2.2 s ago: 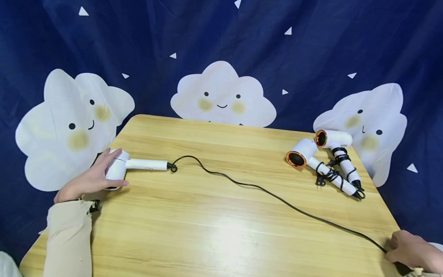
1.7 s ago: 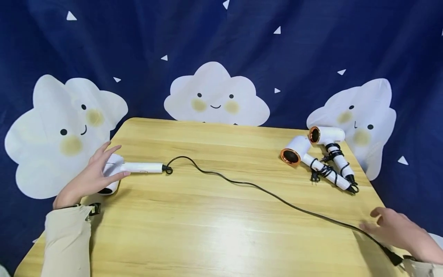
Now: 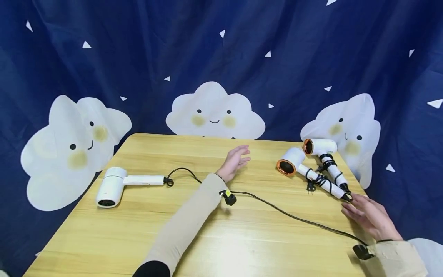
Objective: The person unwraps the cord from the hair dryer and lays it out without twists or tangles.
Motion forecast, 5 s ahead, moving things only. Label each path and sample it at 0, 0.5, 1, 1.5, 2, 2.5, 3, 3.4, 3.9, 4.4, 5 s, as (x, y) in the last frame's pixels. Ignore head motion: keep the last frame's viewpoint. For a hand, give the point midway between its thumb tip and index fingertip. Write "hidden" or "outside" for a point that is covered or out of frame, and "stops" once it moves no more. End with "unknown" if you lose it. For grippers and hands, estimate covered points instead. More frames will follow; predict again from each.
white hair dryer with copper rim and black cord: (305, 171) (305, 171) (305, 171) (303, 172) (298, 174) (291, 176) (274, 167) (255, 156) (232, 153) (223, 154) (217, 156)
left hand: (247, 148) (267, 155) (283, 163) (284, 162) (279, 164) (270, 167) (251, 161) (229, 153) (212, 147) (208, 148) (206, 153)
right hand: (352, 197) (349, 196) (348, 194) (343, 195) (340, 194) (330, 194) (311, 179) (291, 164) (271, 154) (260, 152) (254, 154)

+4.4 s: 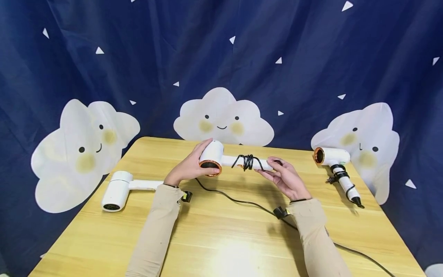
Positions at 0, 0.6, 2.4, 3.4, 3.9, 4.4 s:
white hair dryer with copper rim and black cord: (229, 161) (224, 163) (226, 170) (227, 172) (224, 169) (222, 166)
left hand: (214, 155) (212, 159) (213, 165) (214, 167) (212, 165) (210, 162)
right hand: (268, 161) (262, 162) (250, 164) (261, 157) (263, 155) (258, 155)

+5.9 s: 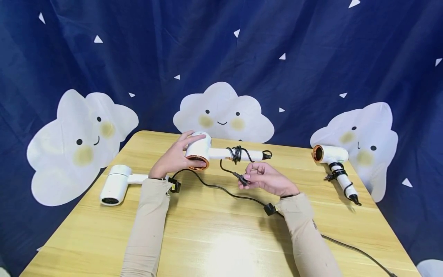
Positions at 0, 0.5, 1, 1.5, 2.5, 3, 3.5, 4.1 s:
right hand: (245, 179) (240, 180) (247, 173) (257, 168) (273, 148) (273, 145) (267, 148) (261, 159)

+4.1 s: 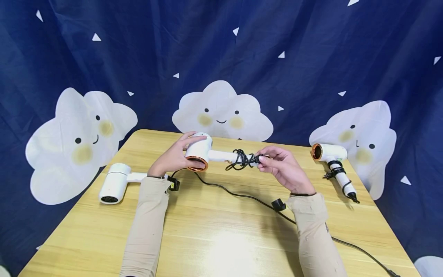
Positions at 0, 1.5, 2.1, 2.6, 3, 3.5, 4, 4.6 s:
right hand: (260, 157) (253, 173) (259, 170) (269, 160) (276, 151) (281, 144) (277, 146) (269, 151)

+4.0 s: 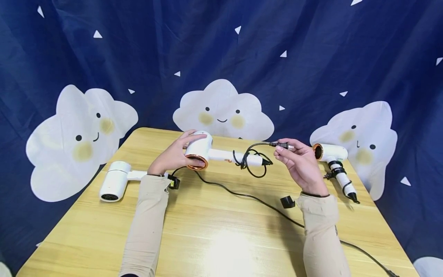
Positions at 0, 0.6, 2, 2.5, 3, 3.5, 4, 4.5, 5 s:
right hand: (278, 145) (271, 150) (258, 179) (264, 172) (276, 155) (285, 146) (290, 139) (288, 140) (278, 144)

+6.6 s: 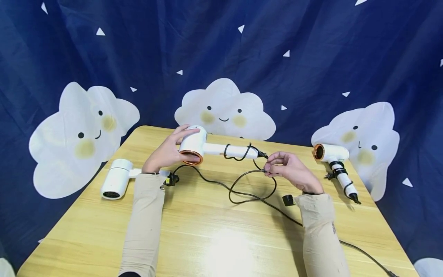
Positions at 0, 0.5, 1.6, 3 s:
right hand: (266, 167) (264, 166) (281, 140) (250, 181)

